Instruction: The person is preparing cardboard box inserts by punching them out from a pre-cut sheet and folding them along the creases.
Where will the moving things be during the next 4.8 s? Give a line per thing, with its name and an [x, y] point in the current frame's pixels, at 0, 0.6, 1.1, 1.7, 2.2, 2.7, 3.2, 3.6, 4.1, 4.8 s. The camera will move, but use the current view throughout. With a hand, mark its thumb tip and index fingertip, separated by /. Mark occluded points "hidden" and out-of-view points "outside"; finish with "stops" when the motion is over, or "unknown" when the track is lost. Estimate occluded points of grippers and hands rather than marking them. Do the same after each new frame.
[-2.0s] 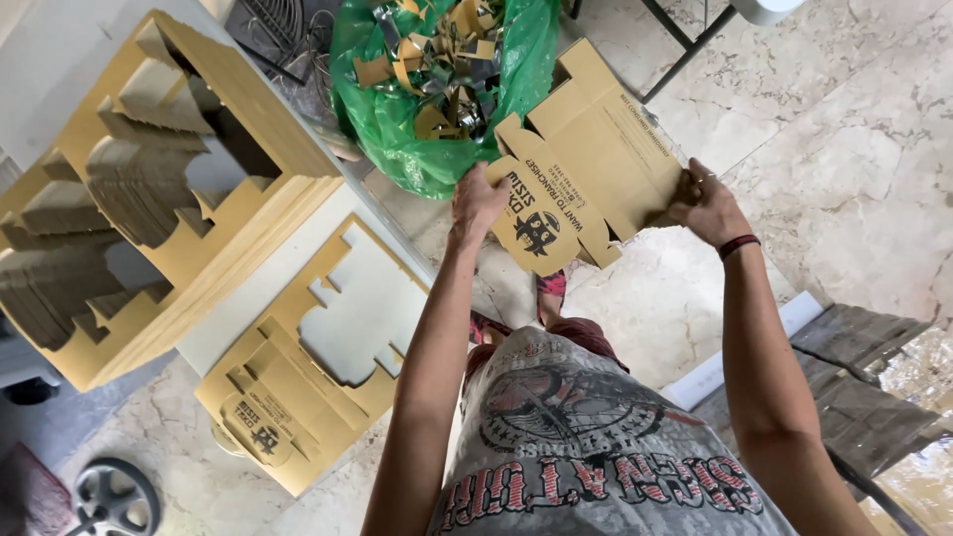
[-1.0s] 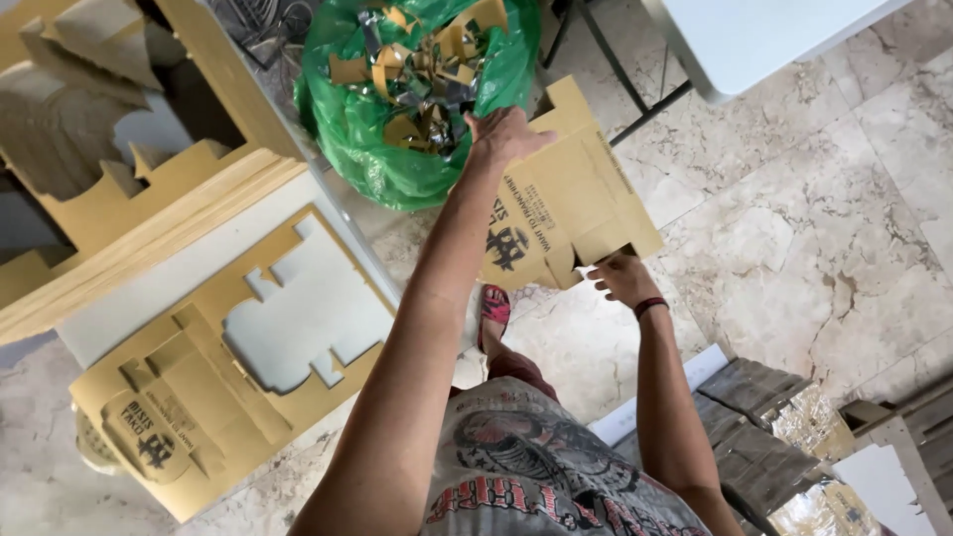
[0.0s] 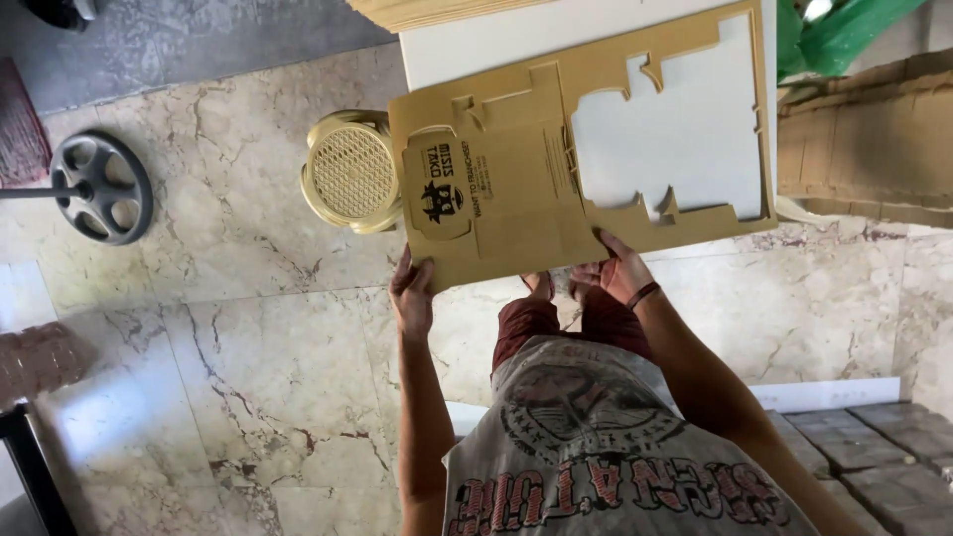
large die-cut cardboard sheet frame: [578, 149] [594, 149] [584, 145] [585, 155] [582, 170] [585, 162] [579, 171] [579, 158] [580, 159] [593, 151]
printed cardboard box blank: [488, 171] [496, 166] [505, 169] [517, 189] [515, 198] [516, 180] [517, 197] [516, 188] [520, 185] [515, 179]
left hand: [431, 259]/[413, 240] [557, 210]/[523, 156] [543, 212]/[539, 155] [541, 237]/[572, 180] [561, 227]/[568, 178] [576, 229]/[555, 145] [507, 260]/[543, 197] [504, 234]/[550, 196] [501, 222]/[547, 193] [523, 210]/[530, 173]
right hand: [600, 226]/[584, 232] [590, 225]/[596, 260] [597, 224]/[587, 242] [551, 246]/[548, 256] [562, 241]/[561, 246] [557, 231]/[550, 229] [522, 263]/[528, 266] [520, 257]/[526, 279] [520, 249]/[520, 250] [520, 240]/[512, 249]

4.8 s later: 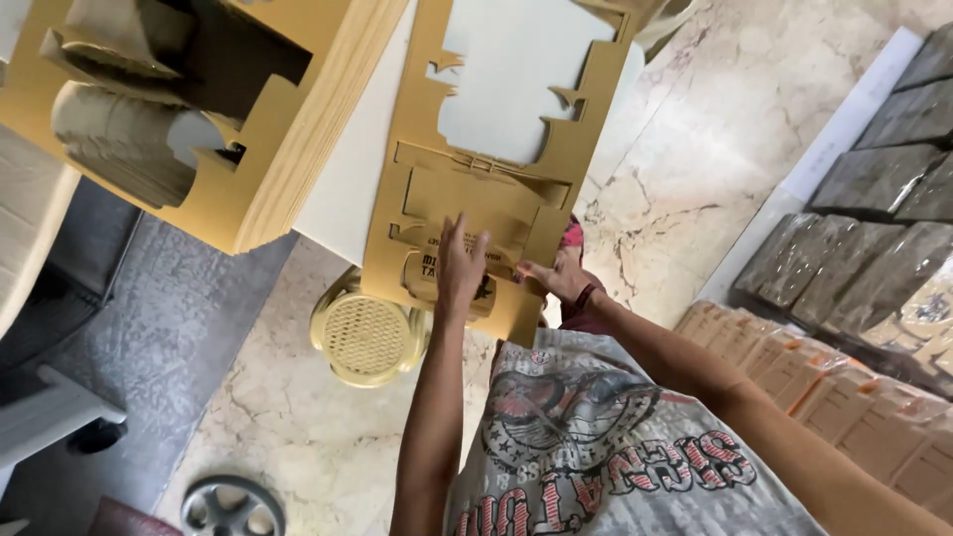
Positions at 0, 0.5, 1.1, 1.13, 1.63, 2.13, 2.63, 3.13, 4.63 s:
large die-cut cardboard sheet frame: [488, 161] [476, 166] [469, 170] [469, 175] [498, 151] [491, 171] [550, 154] outside [273, 4]
left hand: [490, 244]/[469, 217] [532, 315]/[499, 277] [522, 313]/[500, 273] [525, 313]/[496, 273] [464, 314]/[469, 314] [429, 328]/[417, 325] [369, 321]/[340, 300] outside [262, 196]/[186, 128]
right hand: [511, 266]/[513, 277] [585, 217]/[577, 197] [633, 64]/[623, 57] [632, 64]/[621, 58] [609, 17]/[623, 12] outside outside outside outside

